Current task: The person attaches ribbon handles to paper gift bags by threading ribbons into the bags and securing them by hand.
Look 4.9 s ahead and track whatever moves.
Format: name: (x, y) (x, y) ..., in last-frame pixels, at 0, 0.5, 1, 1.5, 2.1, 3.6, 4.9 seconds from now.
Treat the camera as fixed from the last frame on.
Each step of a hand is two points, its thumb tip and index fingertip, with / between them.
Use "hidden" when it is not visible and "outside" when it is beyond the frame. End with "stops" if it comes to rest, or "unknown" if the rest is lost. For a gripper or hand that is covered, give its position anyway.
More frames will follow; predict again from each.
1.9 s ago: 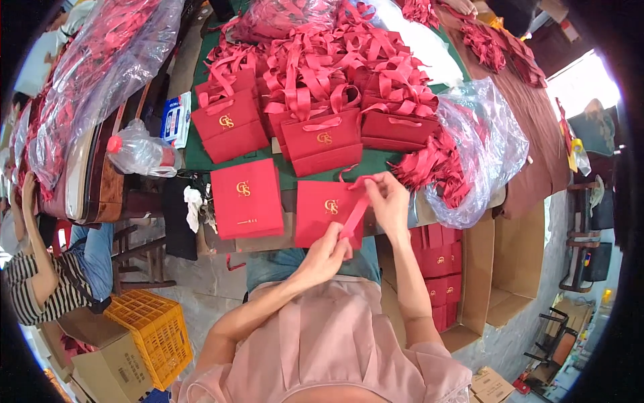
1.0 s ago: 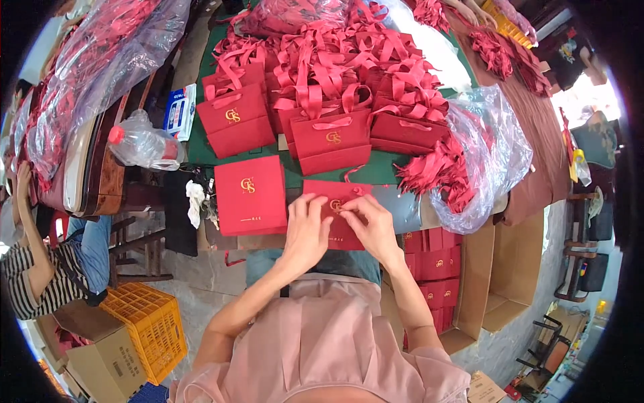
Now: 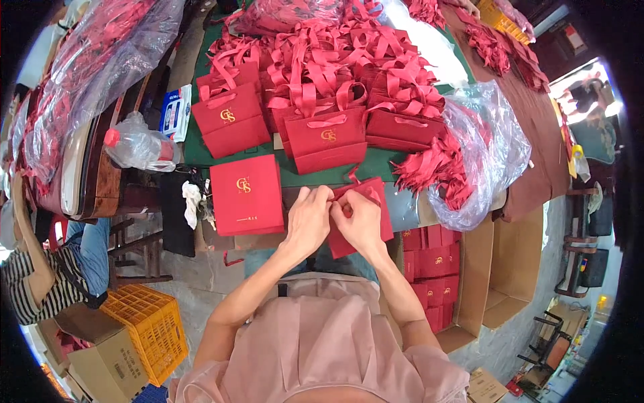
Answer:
red paper gift bag: (354, 219) (348, 223) (342, 227) (341, 234) (341, 240) (320, 207) (340, 227)
red ribbon: (352, 187) (349, 219) (359, 229) (347, 217) (341, 229) (367, 178) (328, 177)
red ribbon: hidden hidden hidden hidden hidden (406, 172) (384, 189)
left hand: (327, 205)/(327, 199) (337, 207)/(331, 200) (344, 213)/(345, 209) (328, 205)/(322, 200) (331, 191)/(326, 189) (306, 228)/(301, 205) (339, 215)/(338, 194)
right hand: (335, 206)/(342, 206) (350, 193)/(351, 188) (346, 203)/(342, 202) (348, 177)/(352, 173) (348, 185)/(350, 181) (409, 169)/(409, 162) (351, 219)/(355, 214)

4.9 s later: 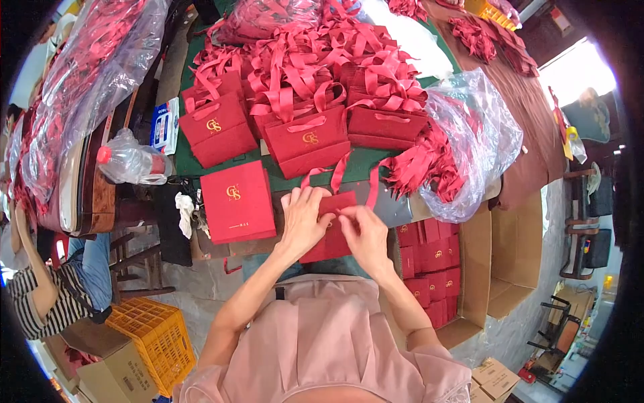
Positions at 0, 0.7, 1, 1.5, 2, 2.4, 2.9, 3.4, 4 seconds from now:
red paper gift bag: (328, 228) (330, 231) (328, 230) (336, 227) (339, 223) (332, 221) (332, 221) (336, 215) (340, 217)
red ribbon: (373, 186) (373, 186) (372, 178) (350, 203) (351, 198) (349, 207) (339, 215) (358, 184) (359, 188)
left hand: (331, 216)/(328, 196) (329, 217)/(334, 204) (334, 219)/(340, 211) (340, 213)/(336, 209) (337, 208)/(335, 195) (352, 223)/(350, 213) (331, 224)/(333, 217) (321, 207)/(316, 188) (321, 203)/(320, 191)
right hand: (342, 219)/(346, 214) (340, 208)/(345, 203) (348, 208)/(350, 204) (362, 177)/(365, 174) (352, 198)/(360, 201) (347, 182)/(353, 187) (344, 221)/(348, 205) (341, 206)/(342, 199) (331, 203)/(338, 202)

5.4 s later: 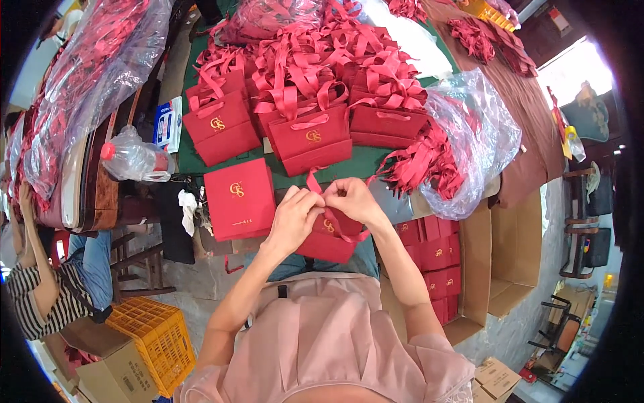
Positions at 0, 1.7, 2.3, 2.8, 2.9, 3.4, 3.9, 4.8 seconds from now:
red paper gift bag: (328, 234) (332, 230) (337, 221) (335, 234) (332, 235) (240, 159) (224, 132) (221, 135)
red paper gift bag: (240, 198) (240, 198) (240, 198) (240, 198) (240, 198) (240, 198) (240, 198) (318, 201)
red ribbon: (313, 180) hidden (328, 176) (333, 186) (326, 187) hidden hidden hidden
red ribbon: (343, 232) (341, 223) (348, 209) (366, 178) (362, 176) (253, 93) (217, 91) hidden
left hand: (322, 212)/(320, 207) (330, 188)/(328, 189) (331, 196)/(314, 179) (325, 240)/(316, 210) (321, 242)/(311, 210) (228, 170)/(214, 144) (219, 145)/(194, 136) (269, 197)/(268, 185)
right hand: (325, 196)/(327, 198) (337, 188)/(337, 184) (358, 176)/(353, 176) (378, 156)/(375, 156) (375, 155)/(372, 155) (361, 178)/(356, 172) (293, 213)/(301, 208) (349, 216)/(355, 219)

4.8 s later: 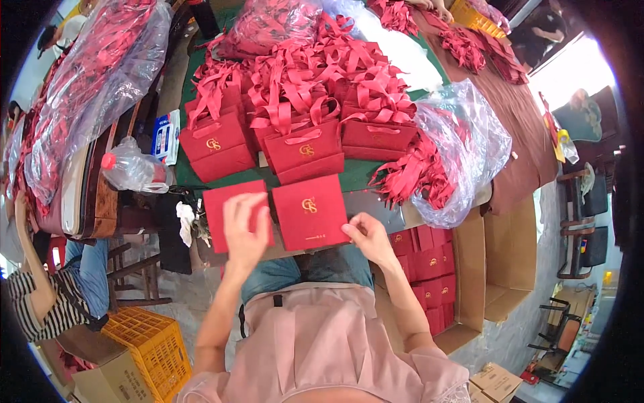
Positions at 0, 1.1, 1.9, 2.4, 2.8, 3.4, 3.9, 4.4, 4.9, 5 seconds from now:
red paper gift bag: (311, 213) (318, 221) (322, 234) (323, 238) (326, 241) (324, 237) (321, 224) (331, 216) stops
red ribbon: hidden (367, 202) (373, 203) (333, 209) (346, 228) (342, 215) (349, 215) (345, 212) (356, 193) (356, 192)
left hand: (263, 209)/(262, 197) (321, 219)/(316, 191) (322, 222)/(323, 205) (321, 223)/(321, 211) (327, 229)/(333, 220) (334, 220)/(327, 215) (329, 211)/(325, 198) (319, 232)/(318, 228) (312, 214)/(312, 202) (310, 208)/(308, 193)
right hand: (341, 227)/(347, 230) (331, 227)/(331, 220) (335, 212)/(339, 209) (331, 214)/(336, 206) (340, 213)/(345, 212) (352, 190)/(355, 190) (345, 202)/(343, 201) (366, 185)/(372, 180) (323, 222)/(323, 212) (327, 216)/(327, 208)

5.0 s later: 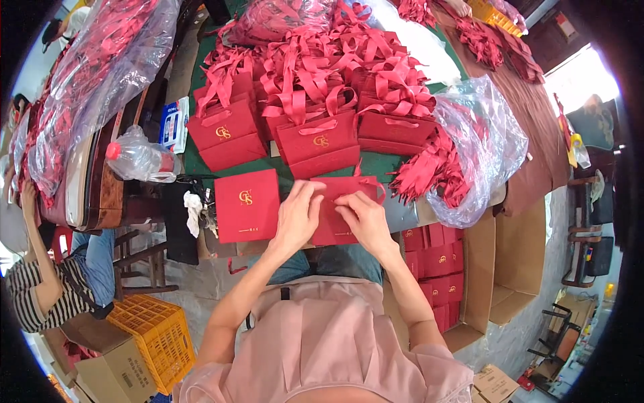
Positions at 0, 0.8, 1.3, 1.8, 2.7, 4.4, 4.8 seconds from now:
red paper gift bag: (342, 211) (346, 220) (357, 223) (342, 236) (340, 236) (333, 220) (310, 208)
red ribbon: (370, 186) (373, 191) (377, 195) (353, 227) (353, 213) (382, 176) (346, 167)
left hand: (322, 201)/(321, 186) (328, 202)/(328, 190) (339, 210)/(333, 203) (337, 214)/(334, 208) (331, 195)/(325, 191) (327, 234)/(322, 210) (307, 231)/(305, 202)
right hand: (340, 209)/(340, 201) (340, 203)/(342, 199) (348, 202)/(350, 198) (343, 202)/(346, 201) (366, 182)/(374, 183) (393, 155)/(387, 154) (406, 180)/(403, 175)

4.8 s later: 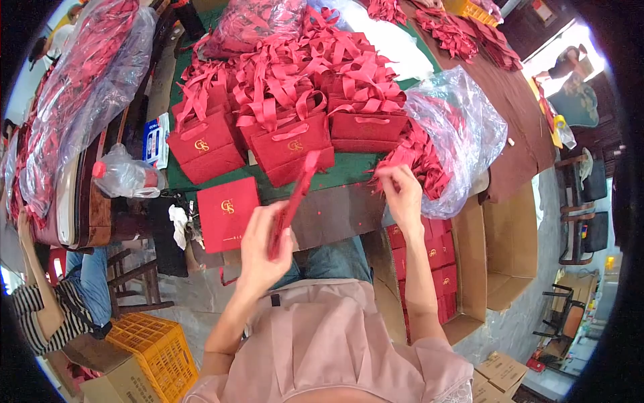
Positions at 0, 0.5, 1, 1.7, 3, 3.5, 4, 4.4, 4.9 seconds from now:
red paper gift bag: (289, 212) (322, 228) (320, 232) (322, 232) (317, 231) (316, 223) (315, 220) stops
red ribbon: (310, 166) (324, 182) stops
red ribbon: hidden (379, 175) (366, 192) (356, 187) (341, 212) (335, 212) (337, 209) (329, 214) (344, 194)
left hand: (289, 235)/(284, 206) (341, 264)/(337, 215) (327, 229)/(320, 198) (324, 224)/(321, 203) (336, 226)/(334, 219) (323, 201)/(318, 193) (337, 226)/(330, 214) (307, 227)/(307, 224) (309, 209)/(300, 203)
right hand: (386, 177)/(382, 171) (378, 191)/(377, 185) (366, 199)/(369, 195) (338, 209)/(347, 203) (335, 190)/(337, 191) (344, 224)/(352, 217) (337, 190)/(341, 196) (354, 183)/(362, 178) (318, 217)/(320, 210)

